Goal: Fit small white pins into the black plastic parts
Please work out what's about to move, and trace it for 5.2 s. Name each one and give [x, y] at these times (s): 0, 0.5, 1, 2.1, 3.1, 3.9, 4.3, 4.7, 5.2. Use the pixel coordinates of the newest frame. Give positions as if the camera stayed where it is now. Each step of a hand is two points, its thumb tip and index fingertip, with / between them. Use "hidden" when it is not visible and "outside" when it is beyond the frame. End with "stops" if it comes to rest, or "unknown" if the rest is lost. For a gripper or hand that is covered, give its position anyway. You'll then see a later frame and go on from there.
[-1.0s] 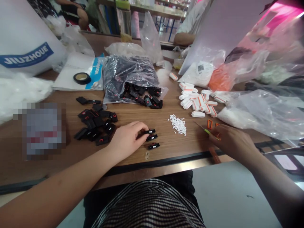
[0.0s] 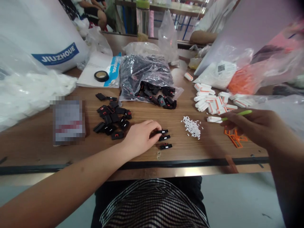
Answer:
green-handled pick tool: [235, 116] [189, 121] [187, 123] [190, 125] [188, 127] [193, 128] [190, 131] stops
left hand: [159, 135]/[159, 133] [159, 134]/[159, 132] [159, 134]/[160, 132] [159, 135]/[160, 132] [159, 134]/[160, 132] [155, 134]/[157, 128] [162, 142]/[162, 137] stops
right hand: [222, 115]/[222, 123] [178, 112]/[177, 125] [176, 116]/[175, 127] [180, 116]/[177, 129] [176, 119]/[175, 131] [182, 119]/[180, 133] [178, 123]/[177, 135] stops

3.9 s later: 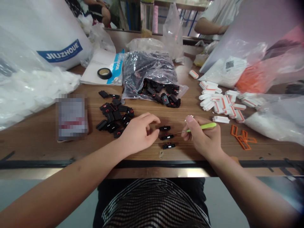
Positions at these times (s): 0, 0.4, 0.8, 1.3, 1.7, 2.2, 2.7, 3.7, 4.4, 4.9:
green-handled pick tool: [199, 128] [196, 130] [198, 131] [198, 132] [196, 134] [200, 132] [198, 132] [202, 143] [198, 152] [205, 146]
left hand: [158, 133]/[160, 127] [165, 141]/[165, 136] [165, 140]/[165, 138] [164, 140]/[165, 137] [164, 140]/[165, 137] [164, 140]/[165, 137] [164, 140]/[164, 137] [169, 153]/[167, 145] [168, 150]/[166, 148] [168, 149]/[167, 147]
right hand: [187, 118]/[184, 133] [183, 122]/[182, 135] [184, 122]/[182, 136] [185, 123]/[182, 136] [182, 124]/[181, 139] [187, 123]/[184, 136] [185, 123]/[183, 137] [187, 133]/[185, 148] [181, 143]/[183, 156] [190, 136]/[188, 150]

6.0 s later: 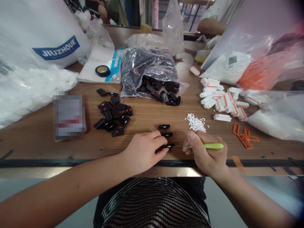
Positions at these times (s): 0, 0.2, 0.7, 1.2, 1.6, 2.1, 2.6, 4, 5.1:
green-handled pick tool: [204, 146] [201, 148] [277, 140] [231, 138] [231, 142] stops
black plastic part: [168, 146] [168, 146] [167, 145] [130, 113] [116, 108] hidden hidden hidden hidden
smartphone: [69, 116] [69, 116] [69, 116] [69, 116] [69, 116] [66, 115] [61, 111] [52, 111] [52, 111]
left hand: [167, 148]/[166, 146] [167, 148]/[166, 146] [174, 148]/[178, 133] [134, 122]/[136, 118] [111, 117]/[115, 111] [84, 130]/[74, 112] [72, 126]/[57, 109] [165, 100]/[167, 97] [164, 139]/[173, 136]
right hand: [188, 136]/[186, 150] [183, 138]/[184, 151] [250, 123]/[239, 130] [214, 137]/[216, 128] [216, 135]/[219, 127] [220, 136]/[219, 128] [221, 135]/[220, 128] [219, 133]/[218, 129] [211, 127]/[210, 130]

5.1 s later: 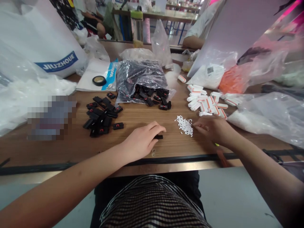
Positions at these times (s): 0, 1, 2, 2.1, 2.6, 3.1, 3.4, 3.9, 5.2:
left hand: [156, 139]/[164, 135] [155, 142]/[158, 139] stops
right hand: [197, 127]/[196, 129] [190, 125]/[191, 128] [162, 142]/[159, 143] [162, 142]/[159, 144] [193, 120]/[193, 122] [195, 122]/[194, 122] [197, 122]/[193, 124] [193, 121]/[193, 123] [162, 143]/[157, 142]

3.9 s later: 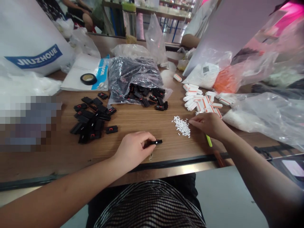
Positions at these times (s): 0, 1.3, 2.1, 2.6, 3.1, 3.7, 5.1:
black plastic part: hidden hidden [168, 115] [150, 129] [152, 131] [152, 132] [148, 134]
left hand: [154, 145]/[154, 143] [153, 145]/[155, 143] [154, 153]/[154, 146] [147, 134]/[148, 113] [152, 134]/[155, 130] [152, 135]/[154, 131] [151, 136]/[151, 133]
right hand: [190, 121]/[190, 124] [159, 147]/[154, 146] [166, 119]/[166, 115] [156, 132]/[142, 124] [193, 129]/[192, 131] [195, 128]/[194, 131] [155, 134]/[154, 136]

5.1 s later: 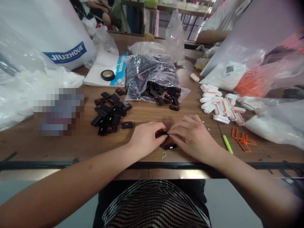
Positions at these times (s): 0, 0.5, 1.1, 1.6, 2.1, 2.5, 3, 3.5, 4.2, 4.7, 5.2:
black plastic part: [162, 134] [166, 133] [165, 133] [166, 133] [166, 133] [163, 134] [161, 133] [166, 139] stops
black plastic part: hidden hidden hidden hidden [174, 107] [174, 107] [174, 107] [174, 107] [161, 120] [158, 123] [164, 129]
left hand: [165, 136]/[164, 133] [165, 135]/[164, 134] [164, 135]/[164, 134] [165, 135]/[164, 134] [165, 136]/[164, 134] [165, 136]/[164, 134] [164, 136]/[165, 134] [164, 141]/[164, 139] [161, 127]/[164, 121] [159, 126]/[163, 121] [163, 132]/[165, 129]
right hand: [170, 134]/[168, 136] [211, 127]/[210, 129] [211, 129]/[209, 133] [210, 129]/[210, 133] [177, 132]/[178, 135] [171, 133]/[172, 136] [171, 135]/[169, 137] [176, 110]/[175, 108] [161, 122]/[163, 119] [185, 111]/[183, 112] [207, 132]/[207, 134]

